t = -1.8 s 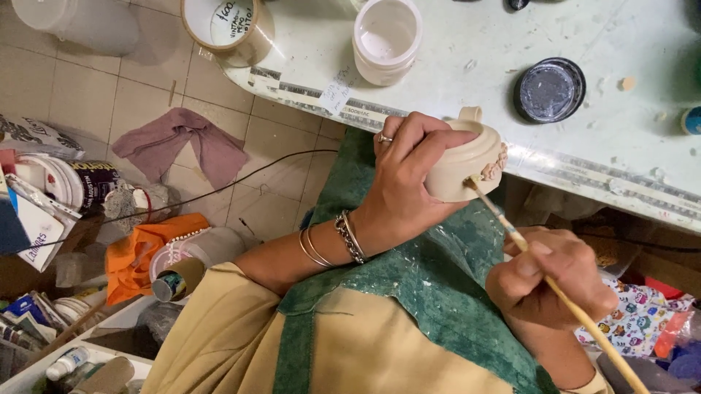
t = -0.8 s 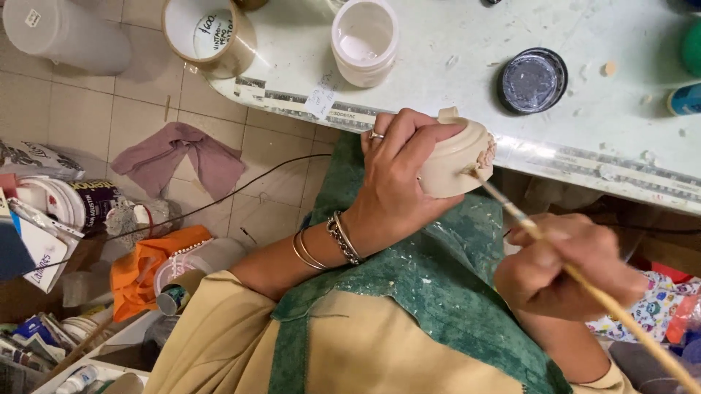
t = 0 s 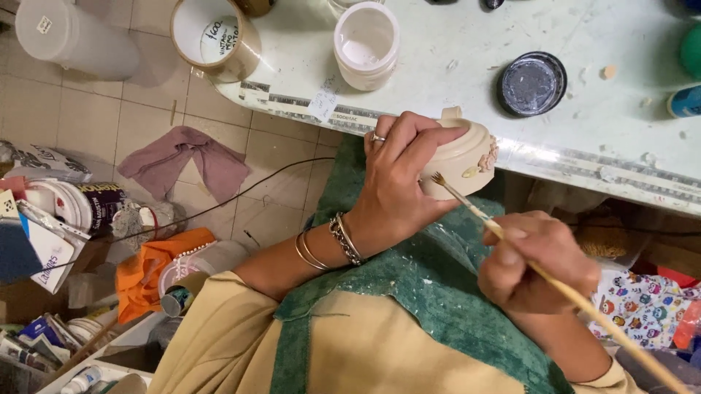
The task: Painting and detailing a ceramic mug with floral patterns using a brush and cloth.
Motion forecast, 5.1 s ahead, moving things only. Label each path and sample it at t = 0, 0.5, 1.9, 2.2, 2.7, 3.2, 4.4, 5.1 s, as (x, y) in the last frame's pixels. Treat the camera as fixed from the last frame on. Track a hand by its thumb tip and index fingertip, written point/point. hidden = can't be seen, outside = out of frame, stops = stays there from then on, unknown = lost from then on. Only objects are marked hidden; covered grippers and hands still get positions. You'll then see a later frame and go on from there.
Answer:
cream ceramic mug with pink roses: (459, 158) (459, 158) (462, 165) (460, 166) (465, 171) (457, 179) (454, 183) (455, 191)
wooden-handled paintbrush: (556, 282) (587, 276) (580, 300) (579, 295) (611, 283) (621, 275) (629, 251) (678, 278)
left hand: (466, 191)/(461, 131) (467, 182)/(452, 130) (469, 201)/(446, 145) (458, 202)/(444, 145) (453, 209)/(445, 148) (438, 216)/(439, 155) (436, 219)/(436, 161) (440, 232)/(438, 186)
right hand: (511, 243)/(514, 235) (553, 241)/(576, 245) (543, 262)/(555, 258) (554, 253)/(571, 257) (585, 257)/(610, 272) (609, 253)/(624, 262) (622, 235)/(628, 239) (665, 268)/(671, 266)

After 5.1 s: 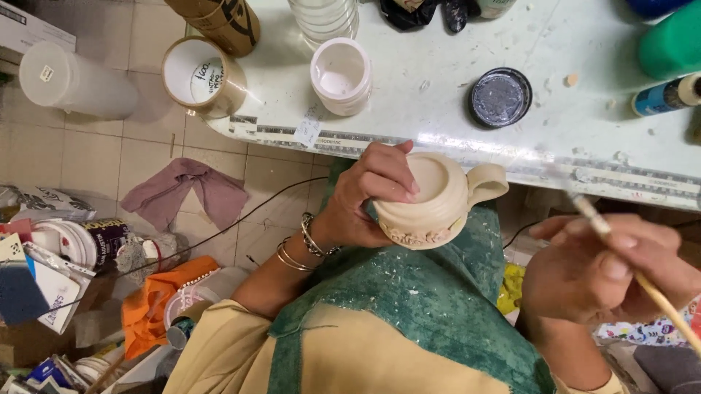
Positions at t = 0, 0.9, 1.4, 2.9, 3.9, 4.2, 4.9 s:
cream ceramic mug with pink roses: (425, 200) (417, 192) (424, 201) (429, 181) (427, 190) (387, 197) (312, 174)
wooden-handled paintbrush: (631, 266) (613, 251) (560, 188) (573, 256) (516, 170) (460, 173) (399, 63)
left hand: (416, 240)/(408, 197) (402, 219)/(404, 161) (402, 210)/(421, 171) (433, 212)/(419, 159) (410, 219)/(402, 161) (382, 226)/(350, 154) (314, 205)/(280, 159)
right hand: (619, 257)/(624, 255) (597, 235)/(596, 224) (495, 194)/(536, 184) (549, 239)/(542, 236) (455, 220)/(487, 188) (421, 233)/(436, 185) (360, 60)/(363, 60)

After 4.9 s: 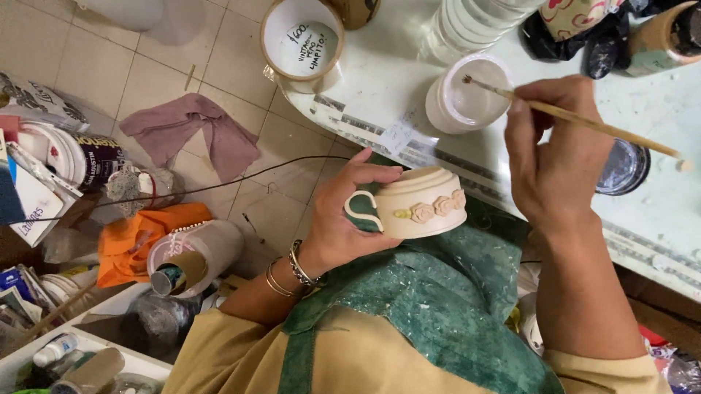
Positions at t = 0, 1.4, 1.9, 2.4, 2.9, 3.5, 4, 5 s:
cream ceramic mug with pink roses: (421, 204) (496, 210) (507, 220) (516, 223) (527, 236) (518, 225) (524, 231) (540, 241)
wooden-handled paintbrush: (575, 119) (555, 342) (628, 365) (611, 364) (684, 359) (685, 368) outside outside
left hand: (409, 235)/(391, 178) (493, 242)/(479, 205) (496, 248)/(484, 212) (500, 256)/(492, 208) (512, 264)/(505, 225) (499, 244)/(510, 247) (502, 256)/(512, 261) (507, 260)/(524, 260)
right hand: (523, 98)/(527, 98) (542, 329)/(572, 351) (603, 339)/(651, 371) (597, 346)/(623, 365) (679, 348)/(642, 330) (685, 360)/(698, 355) (663, 383)/(629, 371) outside

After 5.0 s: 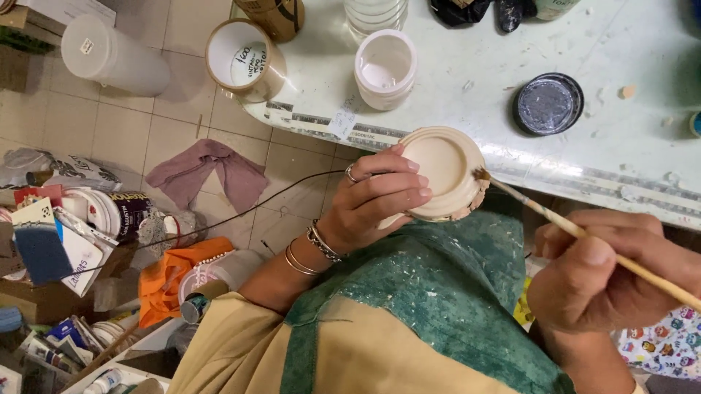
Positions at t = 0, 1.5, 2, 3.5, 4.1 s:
wooden-handled paintbrush: (589, 239) (564, 283) (585, 268) (586, 248) (572, 284)
left hand: (422, 199)/(425, 191) (439, 198)/(412, 159) (434, 187)/(422, 171) (443, 208)/(419, 163) (441, 204)/(417, 158)
right hand: (592, 238)/(599, 240) (546, 260)/(528, 267) (558, 246)/(589, 249) (599, 243)/(565, 260) (555, 269)/(549, 278)

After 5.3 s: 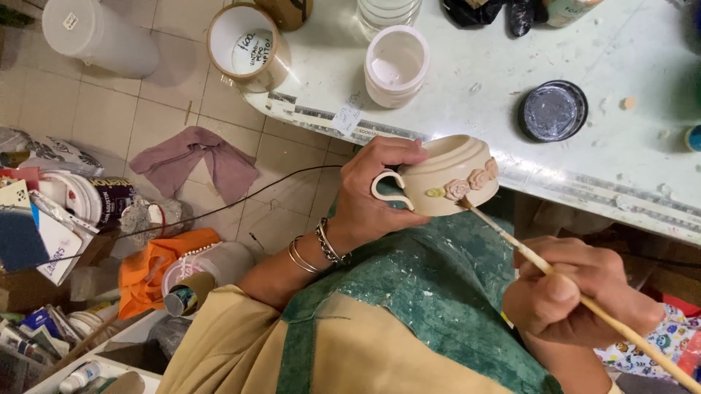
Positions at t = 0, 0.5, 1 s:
wooden-handled paintbrush: (576, 293) (589, 278) (560, 293)
right hand: (568, 283)/(586, 285) (579, 267)/(599, 270) (566, 281)/(609, 300)

